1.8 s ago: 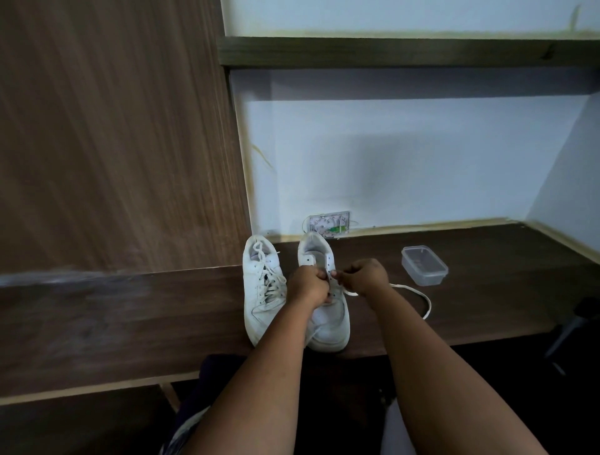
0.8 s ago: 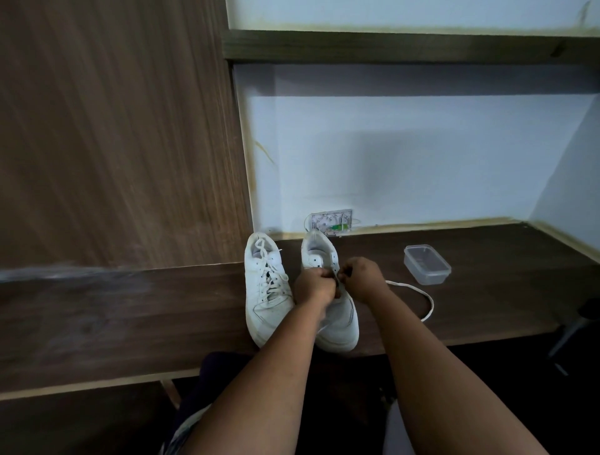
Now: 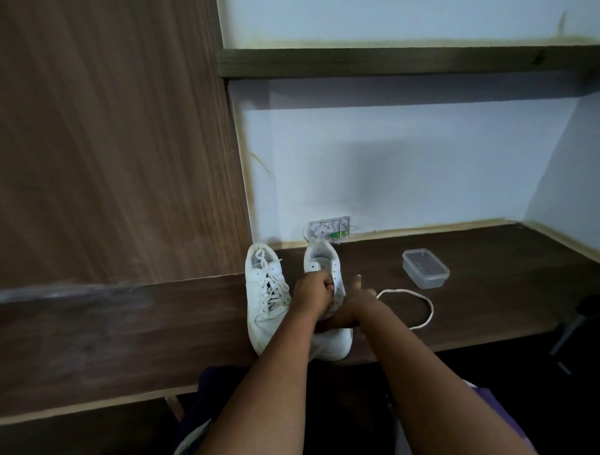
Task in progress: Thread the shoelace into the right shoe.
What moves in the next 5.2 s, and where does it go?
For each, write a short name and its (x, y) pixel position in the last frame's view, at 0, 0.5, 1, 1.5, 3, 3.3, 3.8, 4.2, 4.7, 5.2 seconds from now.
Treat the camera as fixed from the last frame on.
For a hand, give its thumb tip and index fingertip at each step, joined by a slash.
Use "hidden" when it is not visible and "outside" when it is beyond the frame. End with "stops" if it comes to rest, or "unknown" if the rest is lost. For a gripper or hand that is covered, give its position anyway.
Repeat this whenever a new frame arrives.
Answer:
white shoelace: (375, 296) (327, 285) (325, 296) (327, 287) (348, 320) (345, 297) (303, 298) (328, 299) (327, 308) (328, 311)
left hand: (326, 284)/(330, 291) (261, 230)/(262, 228) (321, 290)/(306, 280) (268, 226)/(268, 228) (379, 273)/(380, 264) (343, 262)/(348, 257) (272, 240)/(273, 237) (300, 284)/(301, 292) (301, 285)/(306, 283) (299, 280)/(300, 262)
right hand: (312, 329)/(348, 279) (309, 321)/(351, 295) (323, 322)/(351, 326) (299, 345)/(345, 304) (374, 222)/(372, 227) (353, 239)/(348, 229) (306, 304)/(301, 309) (330, 273)/(332, 280) (317, 286)/(315, 289) (316, 289)/(311, 287)

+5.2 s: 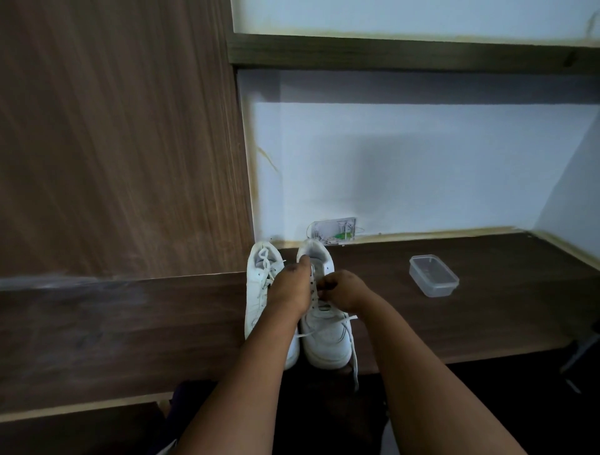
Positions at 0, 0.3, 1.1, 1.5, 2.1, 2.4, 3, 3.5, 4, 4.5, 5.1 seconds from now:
white shoelace: (333, 317) (337, 319) (340, 288) (340, 310) (342, 309) (343, 308) (346, 308) (341, 308) (348, 278) (349, 303) (323, 288)
left hand: (304, 284)/(306, 265) (317, 289)/(304, 274) (318, 279)/(305, 281) (319, 276)/(305, 282) (324, 279)/(308, 288) (319, 286)/(311, 294) (325, 290)/(315, 293) (318, 287)/(314, 292) (323, 289)/(314, 292) (322, 281)/(326, 251) (257, 184)/(266, 173)
right hand: (321, 293)/(316, 290) (320, 289)/(320, 290) (477, 275)/(466, 261) (317, 293)/(320, 288) (344, 268)/(350, 254) (325, 293)/(341, 300) (345, 273)/(344, 280) (334, 286)/(334, 286) (440, 237)/(433, 220) (359, 283)/(352, 282) (361, 283)/(361, 285)

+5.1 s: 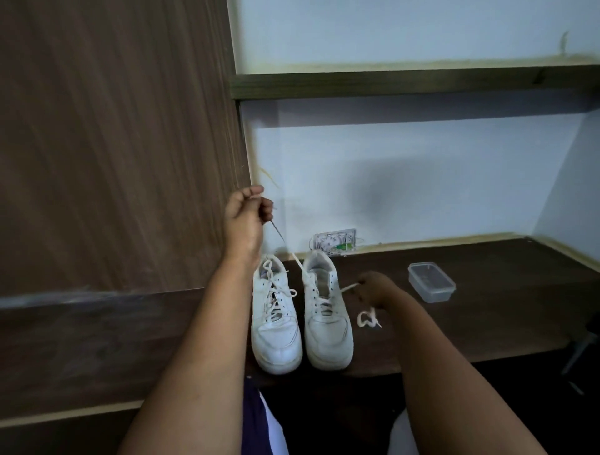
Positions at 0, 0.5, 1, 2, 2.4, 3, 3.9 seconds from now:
white shoelace: (321, 295) (323, 301) (335, 302) (349, 305) (348, 305) (344, 306) (344, 300)
left hand: (257, 202)/(264, 192) (236, 183)/(245, 180) (330, 259)/(325, 238) (317, 265)/(310, 277) (315, 275)/(308, 282) (305, 288)/(310, 286) (335, 313)/(334, 282)
right hand: (357, 289)/(358, 292) (441, 251)/(440, 238) (336, 243)/(322, 263) (429, 259)/(430, 231) (361, 267)/(357, 260) (352, 273)/(348, 269) (379, 241)/(361, 251)

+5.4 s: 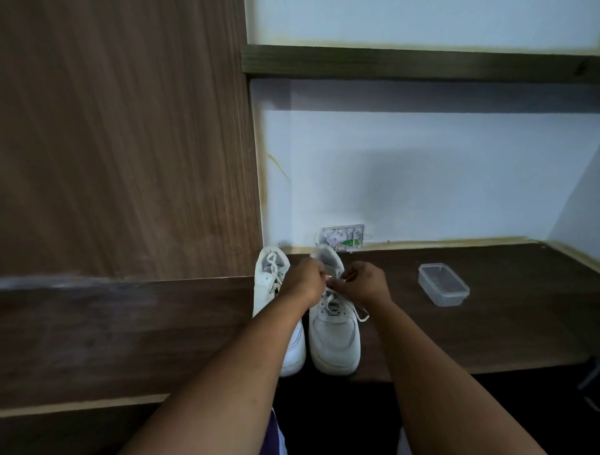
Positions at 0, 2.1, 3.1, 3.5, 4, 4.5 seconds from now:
white shoelace: (337, 302) (362, 305) (349, 312) (349, 293) (352, 289) (347, 308)
left hand: (325, 274)/(327, 277) (332, 283)/(331, 286) (328, 285)/(334, 279) (355, 246)/(355, 257) (317, 273)/(320, 270) (329, 280)/(317, 284)
right hand: (327, 281)/(344, 283) (439, 240)/(448, 239) (343, 307)/(354, 308) (408, 217)/(399, 229) (482, 197)/(491, 194) (336, 282)/(336, 283)

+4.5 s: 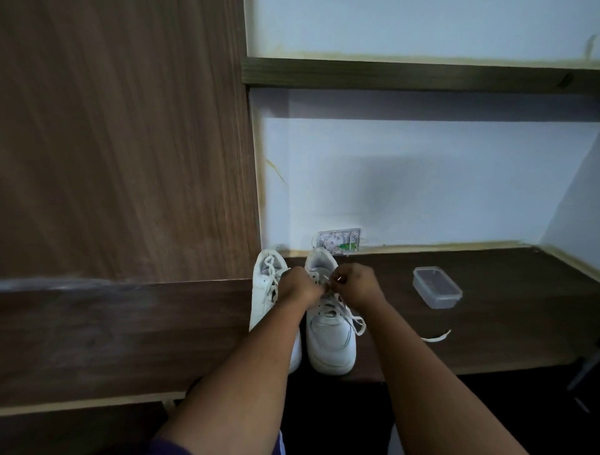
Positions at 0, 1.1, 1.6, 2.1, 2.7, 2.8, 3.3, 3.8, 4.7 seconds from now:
white shoelace: (342, 310) (336, 304) (327, 301) (326, 298) (334, 292) (333, 292) (323, 280) (338, 283) (319, 310)
left hand: (325, 283)/(314, 287) (284, 265)/(293, 267) (274, 215)/(277, 226) (297, 281)/(298, 287) (274, 278)/(268, 266) (295, 264)/(301, 249) (303, 260)/(312, 265) (332, 247)/(339, 243) (301, 278)/(303, 284)
right hand: (332, 284)/(332, 286) (326, 288)/(324, 297) (343, 288)/(328, 286) (349, 294)/(345, 285) (378, 258)/(374, 262) (371, 251)/(367, 251) (415, 248)/(412, 243) (338, 244)/(332, 243) (332, 287)/(324, 290)

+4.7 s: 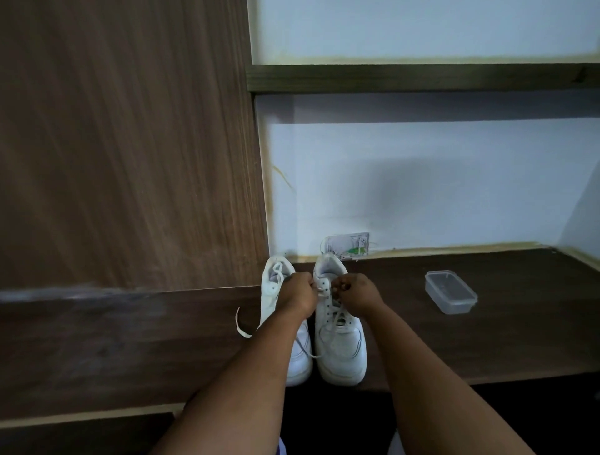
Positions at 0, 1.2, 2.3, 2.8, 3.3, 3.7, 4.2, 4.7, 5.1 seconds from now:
white shoelace: (330, 317) (353, 290) (327, 276) (352, 277) (351, 291) (350, 308) (348, 309) (347, 304) (350, 300)
left hand: (310, 284)/(313, 291) (323, 294)/(316, 299) (309, 224)/(318, 222) (338, 276)/(333, 273) (289, 251)/(297, 264) (327, 274)/(327, 261) (341, 282)/(342, 284) (343, 285)/(342, 289) (343, 279)/(336, 287)
right hand: (342, 294)/(334, 297) (523, 293)/(511, 277) (328, 248)/(320, 260) (427, 227)/(435, 227) (448, 228)/(443, 228) (362, 285)/(365, 291) (357, 288)/(363, 296) (355, 285)/(353, 277) (360, 282)/(346, 281)

